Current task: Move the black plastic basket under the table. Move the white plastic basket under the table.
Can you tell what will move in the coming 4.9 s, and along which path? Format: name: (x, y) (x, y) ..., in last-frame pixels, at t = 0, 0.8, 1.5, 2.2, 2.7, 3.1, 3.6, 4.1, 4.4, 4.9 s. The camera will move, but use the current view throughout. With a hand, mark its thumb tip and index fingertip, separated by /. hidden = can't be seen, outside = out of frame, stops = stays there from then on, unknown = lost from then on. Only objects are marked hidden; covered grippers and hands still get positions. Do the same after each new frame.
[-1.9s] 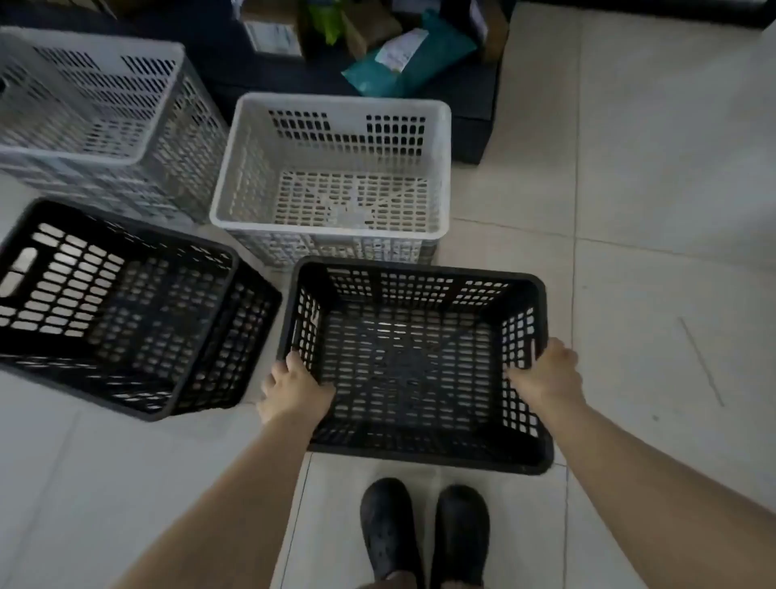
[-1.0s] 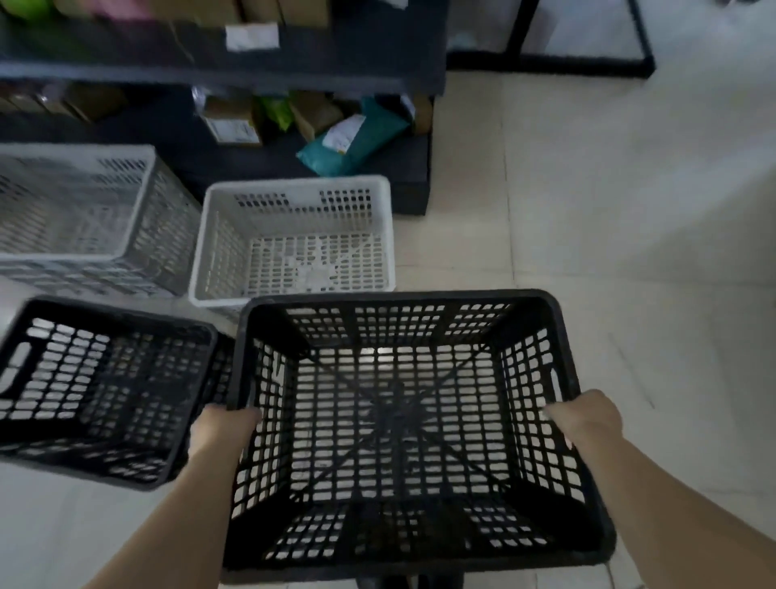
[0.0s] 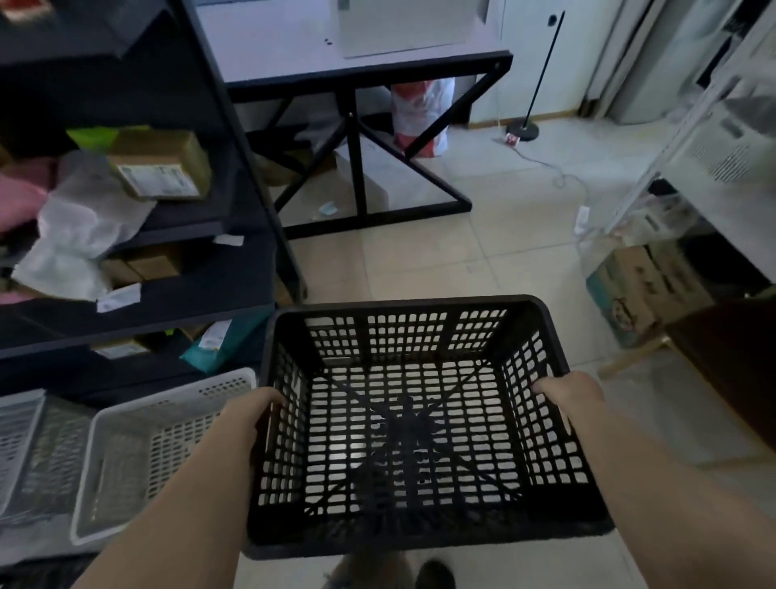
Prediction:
black plastic basket: (415, 425) (414, 220) (396, 228) (381, 227) (373, 240) stops
left hand: (285, 403)/(278, 414) (340, 190)/(324, 211) (345, 210)/(338, 218) (346, 227)/(336, 231) (323, 155)/(319, 163) (276, 167)/(286, 163) (237, 449)/(238, 447) outside outside outside
right hand: (532, 387)/(551, 392) (481, 176)/(493, 187) (441, 202)/(449, 209) (413, 214)/(425, 210) (371, 146)/(371, 153) (322, 135)/(322, 144) (241, 308)/(247, 313) (118, 412)/(128, 414) (27, 415)/(49, 413) (42, 423)/(67, 415)

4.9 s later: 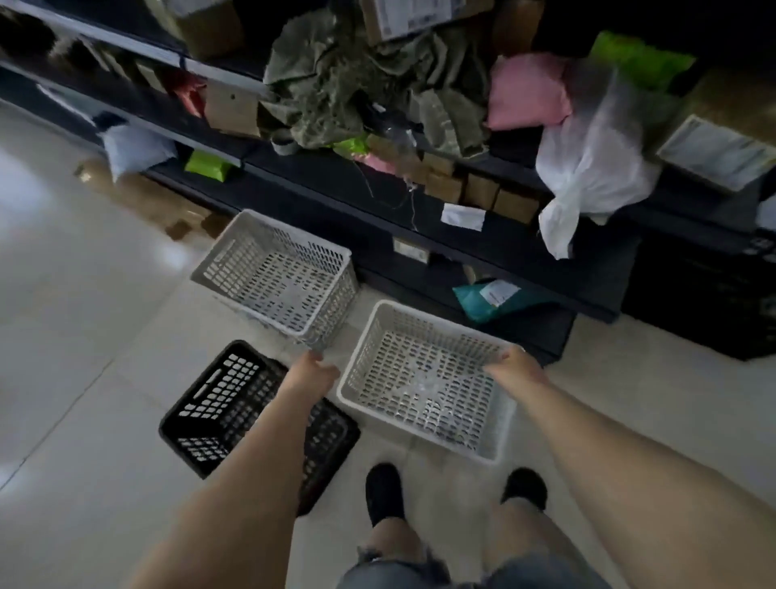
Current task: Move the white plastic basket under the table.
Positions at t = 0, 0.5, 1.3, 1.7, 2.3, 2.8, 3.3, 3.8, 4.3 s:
white plastic basket: (429, 380) (429, 380) (430, 406) (481, 454) (689, 559) outside outside outside outside
left hand: (337, 369)/(320, 356) (363, 379)/(353, 363) (361, 388)/(351, 383) (411, 390)/(400, 384) (589, 430)/(555, 408) (711, 389)/(677, 373) outside outside outside/(748, 223)
right hand: (483, 365)/(491, 364) (467, 399)/(486, 387) (503, 434)/(516, 443) (608, 523)/(620, 534) outside outside outside outside outside

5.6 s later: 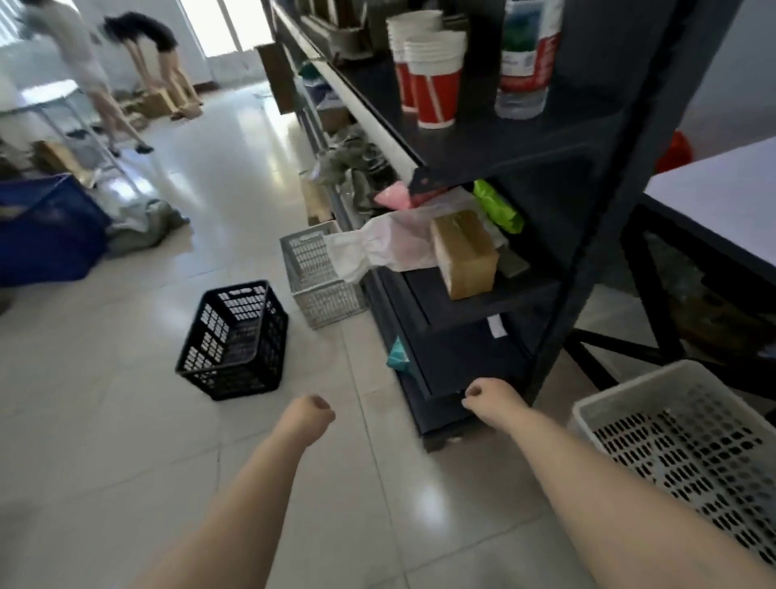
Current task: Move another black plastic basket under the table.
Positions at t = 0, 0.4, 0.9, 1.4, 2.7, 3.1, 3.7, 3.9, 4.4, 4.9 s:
black plastic basket: (235, 340) (235, 340) (235, 340) (235, 340) (228, 328) (244, 352) (223, 338) (211, 326) (141, 321) (158, 395)
left hand: (330, 415)/(330, 418) (77, 502)/(82, 501) outside outside (184, 261)/(195, 257) (225, 292)/(236, 286) (206, 281)/(217, 277) (198, 257)/(208, 258) (158, 226)/(160, 229) (206, 278)/(232, 278)
right hand: (464, 399)/(466, 405) (237, 416)/(246, 414) (134, 361)/(129, 363) (108, 321)/(105, 323) (193, 312)/(199, 320) (217, 350)/(222, 367) (193, 350)/(194, 356) (173, 341)/(177, 356) (28, 359)/(21, 366) (17, 473)/(1, 480)

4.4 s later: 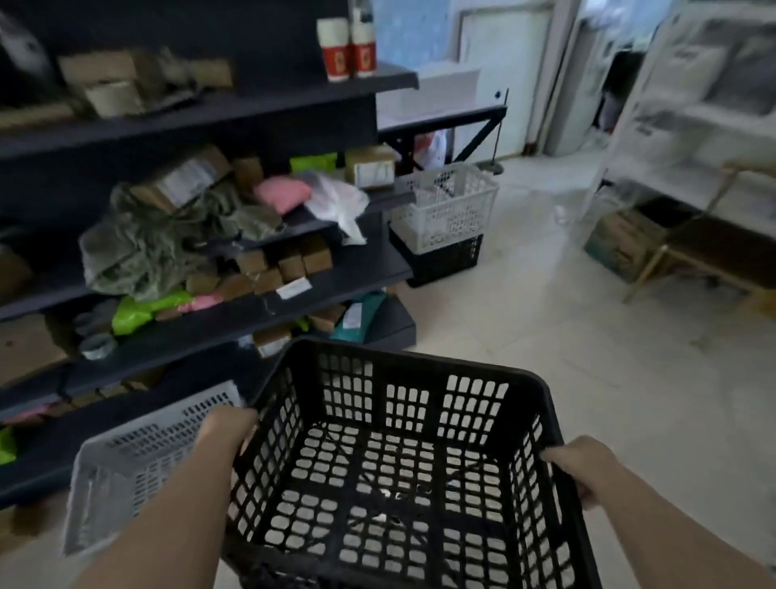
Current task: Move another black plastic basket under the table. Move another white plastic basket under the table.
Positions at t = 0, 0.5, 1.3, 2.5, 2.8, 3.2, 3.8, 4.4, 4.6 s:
black plastic basket: (400, 480) (493, 368) (504, 212) (453, 159) stops
left hand: (255, 417)/(249, 431) (393, 284)/(380, 284) (449, 136)/(437, 145) (415, 125)/(403, 127) (429, 123)/(419, 127) (445, 153)/(435, 159) (520, 255)/(508, 269) (344, 349)/(332, 367) (262, 393)/(249, 412)
right hand: (545, 468)/(556, 476) (616, 336)/(629, 346) (571, 177)/(582, 190) (494, 121)/(501, 116) (467, 119)/(464, 119) (449, 137)/(450, 137) (471, 228)/(467, 231) (303, 293)/(302, 292) (248, 320)/(249, 317)

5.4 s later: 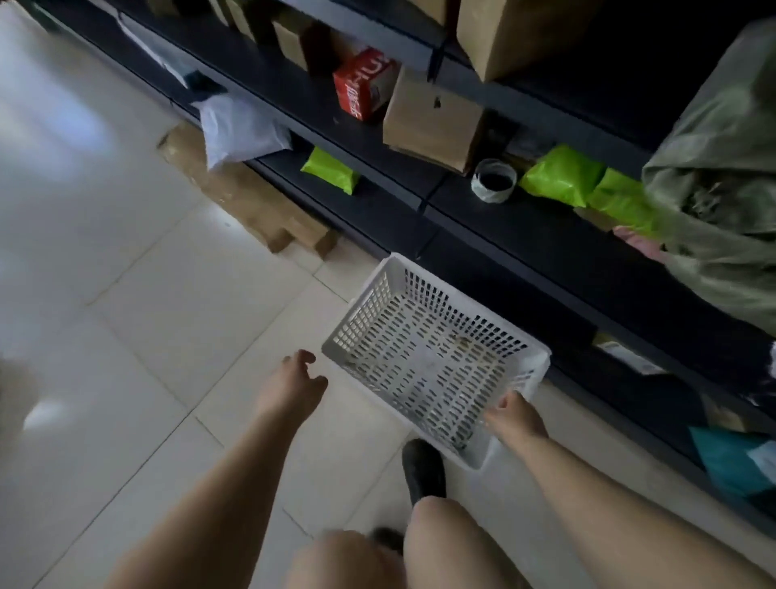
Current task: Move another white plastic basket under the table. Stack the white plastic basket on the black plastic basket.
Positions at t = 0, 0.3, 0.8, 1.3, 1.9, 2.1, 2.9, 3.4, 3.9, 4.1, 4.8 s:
white plastic basket: (434, 358) (429, 360) (425, 370) (434, 434) outside outside outside hidden hidden hidden hidden
left hand: (315, 383)/(309, 365) (341, 338)/(330, 315) (331, 339)/(327, 332) (330, 298)/(322, 287) outside outside unknown
right hand: (488, 411)/(498, 413) (477, 379)/(514, 382) (508, 439)/(517, 440) outside outside unknown

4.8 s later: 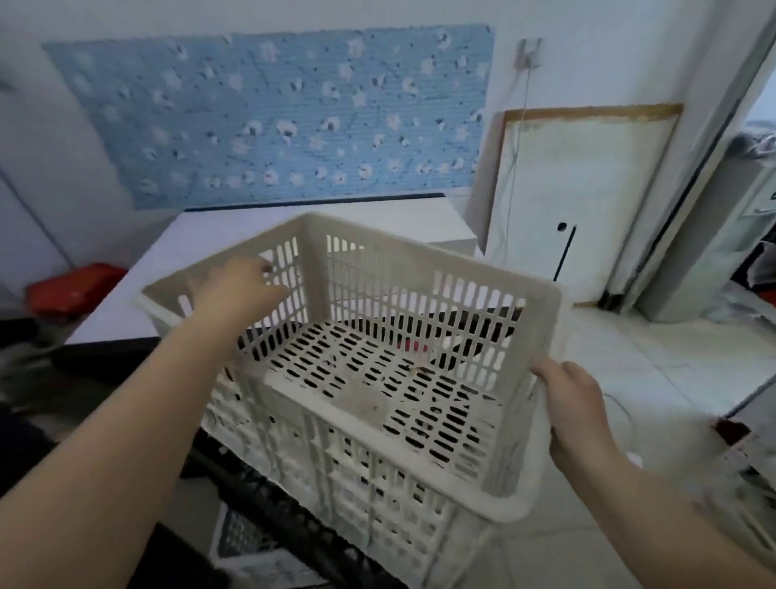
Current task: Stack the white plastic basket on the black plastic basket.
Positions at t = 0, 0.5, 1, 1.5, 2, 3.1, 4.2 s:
black plastic basket: (291, 516) (291, 516) (291, 516) (291, 516) (291, 516) (291, 516) (421, 491)
white plastic basket: (370, 383) (377, 404) (438, 444) (515, 395) (467, 361) (461, 281) (300, 393)
left hand: (284, 286)/(272, 267) (333, 400)/(302, 369) (450, 456)/(402, 410) (504, 427)/(409, 406) (455, 436)/(410, 424) (475, 363)/(482, 339) (386, 573)/(392, 549)
right hand: (527, 364)/(535, 376) (486, 347)/(496, 367) (595, 399)/(613, 419) (595, 316)/(591, 283) (520, 297)/(520, 288) (439, 222)/(440, 216) (444, 412)/(436, 402)

